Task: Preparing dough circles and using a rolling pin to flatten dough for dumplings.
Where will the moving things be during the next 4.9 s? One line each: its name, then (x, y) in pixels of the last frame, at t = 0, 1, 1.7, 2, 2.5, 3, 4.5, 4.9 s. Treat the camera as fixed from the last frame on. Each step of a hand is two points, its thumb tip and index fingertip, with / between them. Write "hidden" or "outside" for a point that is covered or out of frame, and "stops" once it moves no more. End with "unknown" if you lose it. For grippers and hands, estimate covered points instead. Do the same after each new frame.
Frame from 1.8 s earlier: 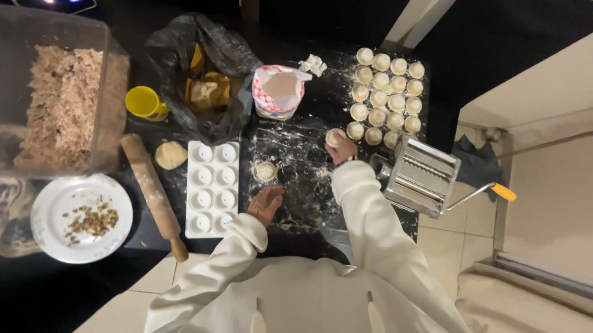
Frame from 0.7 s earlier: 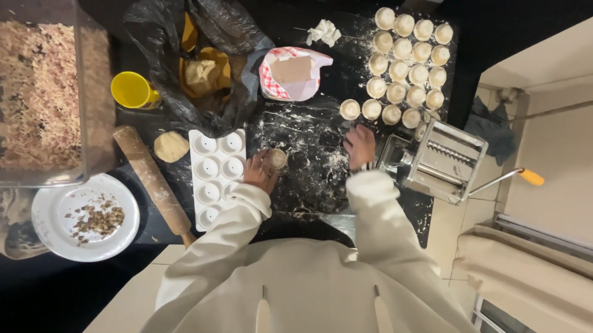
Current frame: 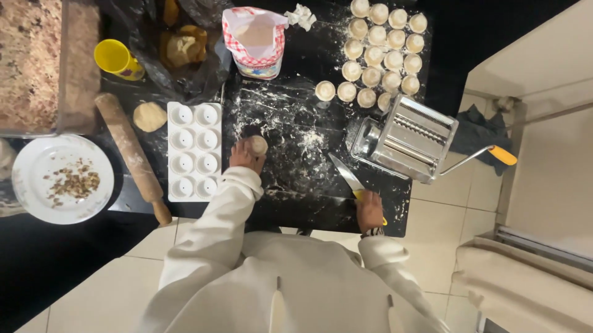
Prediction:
round filled dumpling: (258, 145) (270, 153) (272, 160) (282, 165) (303, 170) (303, 167) (295, 151) (301, 157)
yellow-handled knife: (357, 188) (293, 177) (339, 179) (348, 177) hidden hidden hidden hidden
left hand: (263, 158)/(251, 141) (268, 170)/(259, 153) (277, 161)/(276, 157) (286, 171)/(284, 159) (313, 182)/(310, 160) (299, 180)/(293, 153) (284, 149)/(283, 143) (288, 160)/(287, 156)
right hand: (357, 200)/(364, 191) (299, 183)/(295, 172) (343, 187)/(336, 174) (358, 195)/(343, 182) (318, 178)/(312, 159) (306, 169)/(300, 160) (296, 152)/(292, 143) (302, 159)/(297, 151)

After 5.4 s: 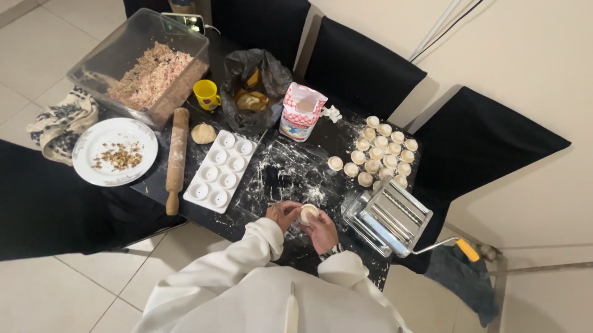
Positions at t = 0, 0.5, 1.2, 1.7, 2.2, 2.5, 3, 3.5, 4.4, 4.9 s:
round filled dumpling: (309, 214) (308, 212) (312, 208) (311, 206) (310, 208) (309, 206) (307, 202) (296, 203) (294, 187) (294, 180)
left hand: (300, 209)/(301, 207) (297, 207)/(300, 203) (299, 207)/(303, 199) (298, 205)/(302, 199) (298, 210)/(299, 198) (295, 212)/(300, 202) (304, 221)/(303, 194) (303, 217)/(298, 195) (290, 202)/(293, 183) (292, 194)/(299, 174)
right hand: (310, 214)/(307, 207) (308, 212)/(307, 206) (313, 209)/(311, 204) (312, 207)/(310, 202) (313, 209)/(311, 204) (312, 208)/(310, 202) (310, 206)/(307, 199) (303, 207)/(296, 203) (297, 190)/(292, 188) (298, 186)/(294, 185)

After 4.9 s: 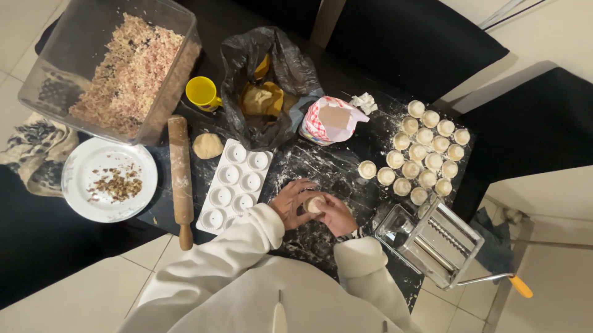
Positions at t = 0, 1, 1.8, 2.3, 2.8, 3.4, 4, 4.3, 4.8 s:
round filled dumpling: (315, 203) (391, 166) (377, 148) stops
lump of dough: (208, 146) (208, 146) (208, 146) (208, 146) (208, 146) (227, 143) (226, 144) (222, 138) (304, 213)
left hand: (314, 218)/(320, 193) (307, 196)/(310, 183) (310, 193)/(312, 180) (265, 200)/(270, 182) (212, 184)/(205, 171) (225, 144)/(223, 128) (223, 145)/(221, 130) (223, 136)/(212, 128) (303, 206)/(301, 200)
right hand: (319, 200)/(313, 194) (392, 166)/(393, 162) (377, 144)/(378, 149) (381, 141)/(385, 144) (343, 173)/(348, 167) (336, 189)/(339, 183) (342, 193)/(343, 187) (344, 195)/(343, 189) (318, 219)/(318, 208)

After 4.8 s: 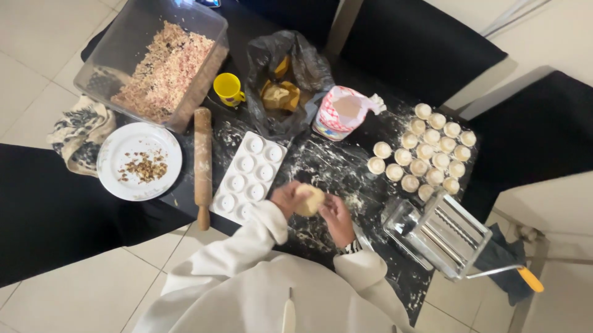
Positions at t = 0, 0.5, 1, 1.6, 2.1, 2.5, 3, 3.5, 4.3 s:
lump of dough: (309, 200) (334, 243) (325, 237) (320, 222) (317, 215) (315, 210) (322, 202) hidden hidden
left hand: (308, 193)/(307, 189) (333, 236)/(336, 226) (322, 227)/(331, 211) (318, 233)/(325, 198) (323, 208)/(317, 206) (320, 197)/(310, 204) (318, 207)/(320, 193) (324, 198)/(315, 198) (320, 208)/(324, 196)
right hand: (321, 204)/(322, 195) (325, 243)/(332, 239) (313, 249)/(317, 237) (309, 230)/(311, 221) (316, 217)/(317, 214) (311, 215)/(311, 212) (319, 205)/(318, 200) (318, 208)/(316, 204) (315, 204)/(315, 199)

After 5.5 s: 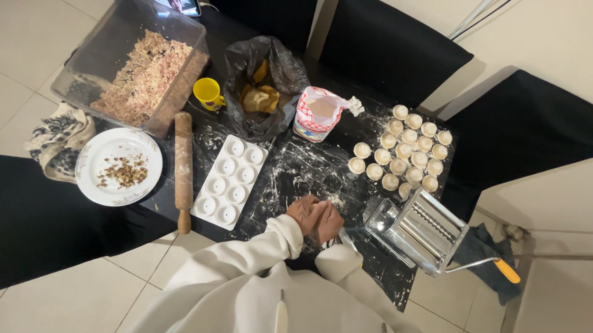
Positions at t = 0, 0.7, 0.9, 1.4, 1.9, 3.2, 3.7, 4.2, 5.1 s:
yellow-handled knife: (349, 243) hidden hidden hidden (347, 246) (360, 252) stops
lump of dough: hidden (317, 211) (318, 216) (319, 225) (301, 214) (274, 207) (311, 204) (297, 205) (288, 202)
wooden rolling pin: (183, 167) (183, 167) (183, 167) (183, 167) (183, 167) (156, 148) (155, 146) (150, 148) (289, 174)
left hand: (322, 204)/(319, 204) (325, 224)/(322, 212) (326, 222)/(324, 213) (325, 220)/(320, 217) (301, 208)/(301, 206) (191, 186)/(171, 170) (184, 192)/(166, 179) (159, 194)/(147, 180) (262, 230)/(268, 215)
right hand: (318, 204)/(322, 202) (336, 200)/(335, 200) (338, 203)/(334, 204) (329, 217)/(330, 220) (347, 238)/(356, 231) (271, 220)/(272, 202) (304, 209)/(317, 198) (290, 215)/(299, 199) (274, 218)/(282, 212)

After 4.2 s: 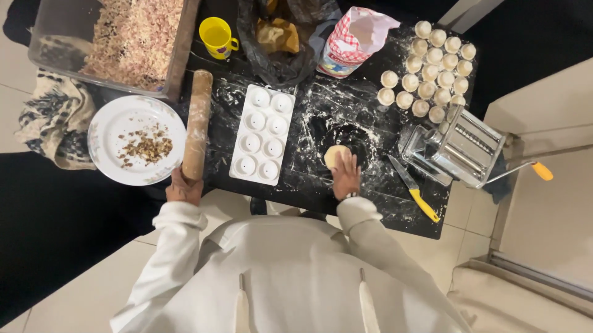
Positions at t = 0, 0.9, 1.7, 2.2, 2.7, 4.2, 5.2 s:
wooden rolling pin: (196, 130) (359, 127) (357, 176) (374, 143) (375, 135) (379, 130) (356, 174)
left hand: (200, 178)/(184, 166) (323, 188)/(324, 173) (309, 156)/(311, 147) (316, 134)/(316, 131) (335, 110)/(334, 103) (333, 111)/(330, 111) (304, 160)/(302, 157)
right hand: (333, 169)/(338, 151) (332, 173)/(338, 166) (343, 206)/(357, 190) (382, 187)/(396, 175) (384, 176)/(402, 174) (386, 183)/(403, 170) (372, 206)/(382, 195)

